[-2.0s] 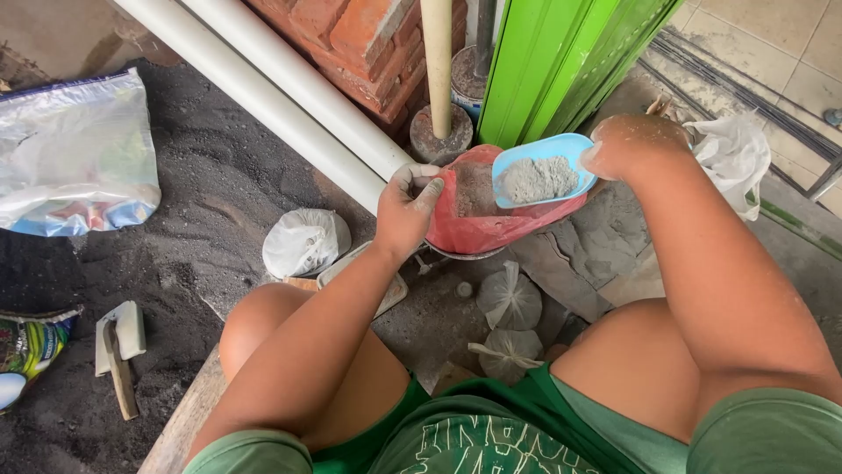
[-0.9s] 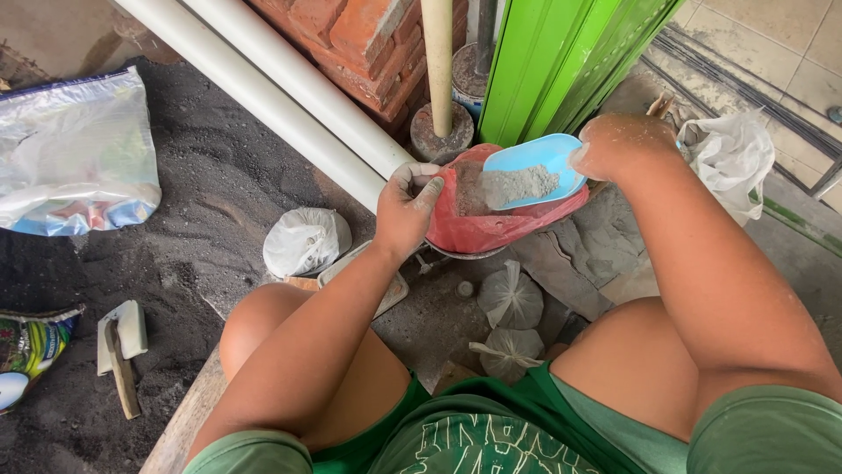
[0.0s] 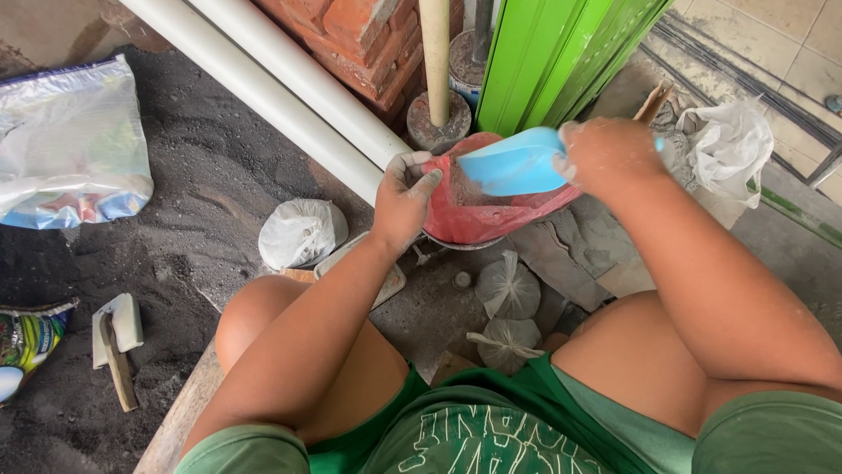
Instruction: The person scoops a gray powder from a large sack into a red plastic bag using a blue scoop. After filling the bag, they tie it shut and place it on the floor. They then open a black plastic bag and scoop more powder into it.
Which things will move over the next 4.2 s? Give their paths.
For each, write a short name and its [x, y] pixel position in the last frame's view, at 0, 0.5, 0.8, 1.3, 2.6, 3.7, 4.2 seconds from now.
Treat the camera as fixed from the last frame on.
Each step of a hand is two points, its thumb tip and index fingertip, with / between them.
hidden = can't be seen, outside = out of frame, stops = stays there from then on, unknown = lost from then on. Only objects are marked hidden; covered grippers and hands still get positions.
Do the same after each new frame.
blue plastic scoop: [518, 163] [516, 163] [504, 166] [535, 121] [652, 22] [631, 31] [627, 44]
red plastic bag: [482, 200] [478, 192] [481, 195] [485, 193] [490, 160] [494, 153] [500, 164]
left hand: [434, 173]/[429, 159] [436, 171]/[425, 159] [436, 172]/[428, 160] [439, 171]/[427, 159] [410, 81]/[418, 65] [426, 71]/[432, 55] [443, 94]/[448, 78]
right hand: [565, 161]/[581, 151] [563, 163]/[566, 168] [550, 177]/[554, 156] [589, 157]/[601, 147] [597, 62]/[594, 91] [577, 68]/[588, 72] [591, 70]/[600, 76]

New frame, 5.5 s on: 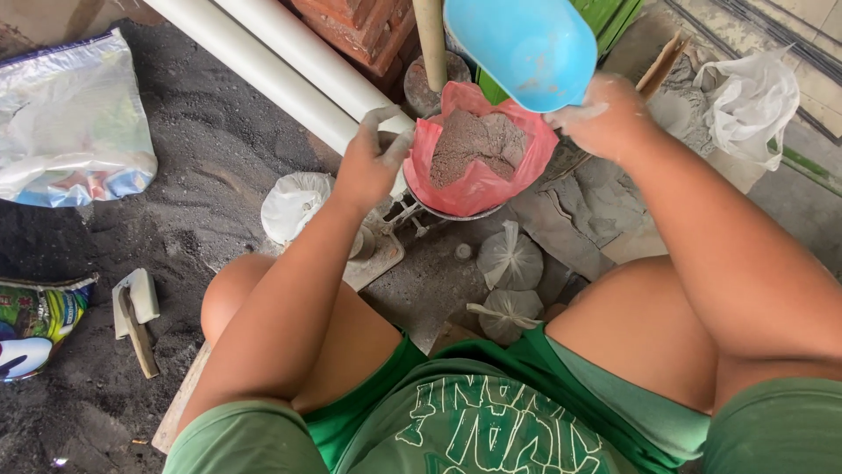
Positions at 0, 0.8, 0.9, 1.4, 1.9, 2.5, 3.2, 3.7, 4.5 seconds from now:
blue plastic scoop: [524, 50] [626, 68] [624, 67] [616, 70] [633, 66] [631, 67] [628, 68] [634, 78] [636, 79]
left hand: [410, 132]/[398, 113] [348, 238]/[332, 237] [363, 234]/[330, 220] [570, 230]/[570, 187] [548, 215]/[555, 172] [547, 212]/[559, 164] [569, 220]/[581, 181] [415, 292]/[402, 258] [426, 288]/[415, 267]
right hand: [555, 117]/[560, 124] [649, 122]/[633, 136] [630, 121]/[628, 130] [631, 130]/[633, 145] [650, 125]/[645, 137] [646, 123]/[643, 135] [641, 125]/[640, 130] [655, 134]/[652, 142] [659, 138]/[653, 138]

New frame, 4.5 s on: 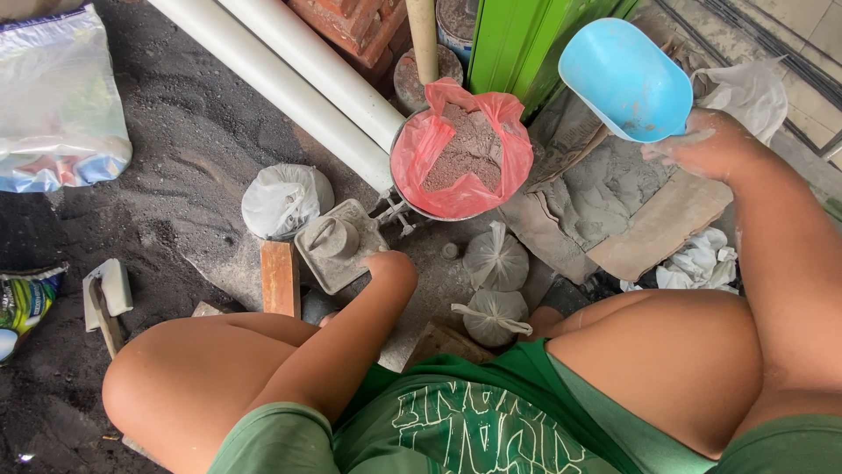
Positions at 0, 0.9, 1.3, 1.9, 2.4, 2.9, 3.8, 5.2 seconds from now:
blue plastic scoop: [626, 82] [624, 84] [621, 87] [626, 86] [627, 81] [630, 85] [525, 48] [559, 36]
red plastic bag: [462, 151] [462, 151] [462, 151] [462, 151] [462, 151] [462, 151] [455, 149] [460, 131]
left hand: [409, 287]/[398, 265] [409, 274]/[393, 260] [402, 276]/[388, 261] [413, 286]/[405, 269] [386, 263]/[386, 255] [389, 229]/[387, 234] [411, 107]/[424, 125] [413, 64]/[417, 85]
right hand: [647, 144]/[641, 143] [648, 147]/[641, 153] [646, 149]/[640, 153] [648, 152]/[644, 150] [636, 144]/[635, 140] [650, 146]/[647, 146] [501, 102]/[498, 113] [527, 78]/[515, 96]

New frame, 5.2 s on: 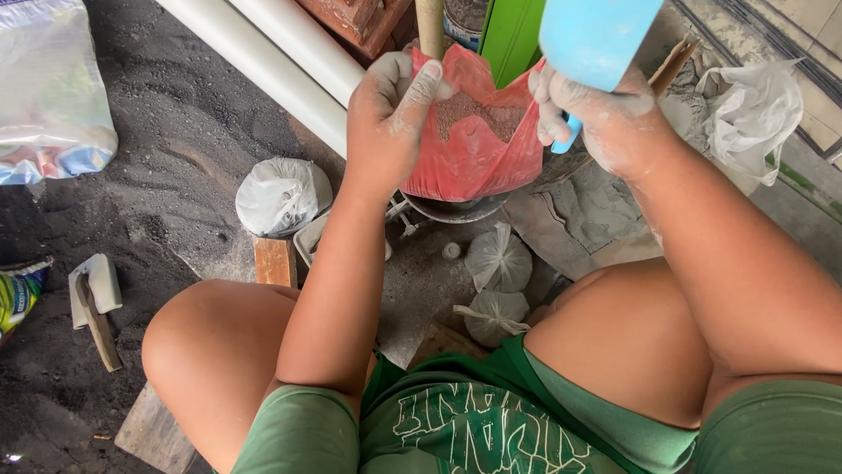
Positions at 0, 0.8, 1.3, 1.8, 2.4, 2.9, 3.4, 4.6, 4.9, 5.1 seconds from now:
blue plastic scoop: [592, 39] [610, 60] [645, 69] [706, 149] [664, 178] [641, 165] [625, 167] [592, 126] [555, 81] [541, 39]
red plastic bag: [474, 134] [461, 143] stops
left hand: [432, 67]/[433, 88] [366, 108]/[367, 127] [314, 92]/[314, 97] [316, 192]/[296, 184] [359, 260]/[349, 232] [355, 264]/[324, 277] [360, 265]/[333, 275] [424, 122]/[404, 104] [456, 128]/[402, 104] [419, 122]/[403, 90]
right hand: [554, 84]/[538, 103] [589, 113]/[569, 121] [632, 124]/[628, 140] [735, 154]/[767, 202] [683, 183]/[712, 176] [670, 172]/[687, 169] [647, 172]/[654, 187] [659, 148]/[678, 173] [623, 99]/[620, 125] [608, 53]/[628, 87]

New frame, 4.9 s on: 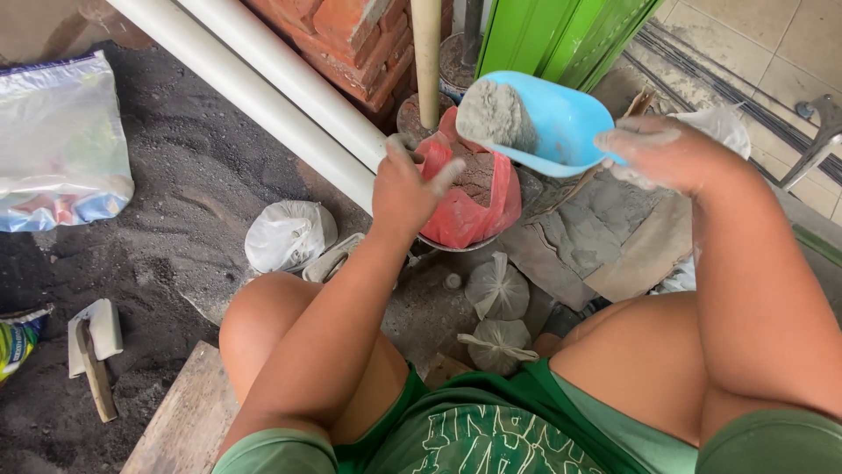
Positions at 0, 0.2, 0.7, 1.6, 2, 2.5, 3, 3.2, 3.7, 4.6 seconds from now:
blue plastic scoop: [542, 125] [528, 94] [513, 134] [536, 127] [503, 171] [480, 204] [506, 195] stops
red plastic bag: [467, 187] [465, 185] [458, 188] [458, 191] [444, 182] [457, 186] [457, 183] [459, 184] [465, 184] [464, 190]
left hand: [461, 166]/[412, 147] [427, 162]/[413, 136] [409, 143]/[399, 128] [567, 208]/[541, 179] [487, 250]/[479, 205] [483, 247]/[477, 211] [454, 243]/[447, 208] [439, 235]/[438, 217] [448, 192]/[415, 166] [429, 179]/[428, 177]
right hand: [600, 138]/[599, 159] [583, 103]/[602, 129] [563, 129]/[574, 143] [593, 142]/[613, 170] [544, 191]/[544, 226] [530, 226]/[531, 252] [550, 213]/[552, 238] [546, 205]/[549, 228] [540, 199]/[546, 230] [550, 208]/[537, 211]

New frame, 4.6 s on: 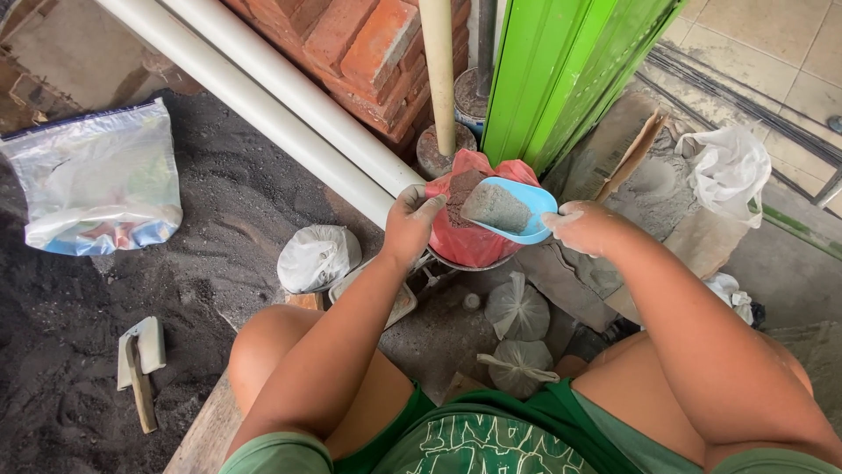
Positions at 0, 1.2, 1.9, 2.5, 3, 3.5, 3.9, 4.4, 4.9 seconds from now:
blue plastic scoop: [512, 211] [516, 211] [514, 207] [518, 203] [523, 200] stops
left hand: [442, 200]/[442, 199] [437, 195]/[431, 191] [410, 187]/[406, 182] stops
right hand: [559, 226]/[548, 230] [546, 212]/[570, 219] [543, 212]/[567, 221] [547, 207]/[572, 218] [557, 205]/[578, 217] stops

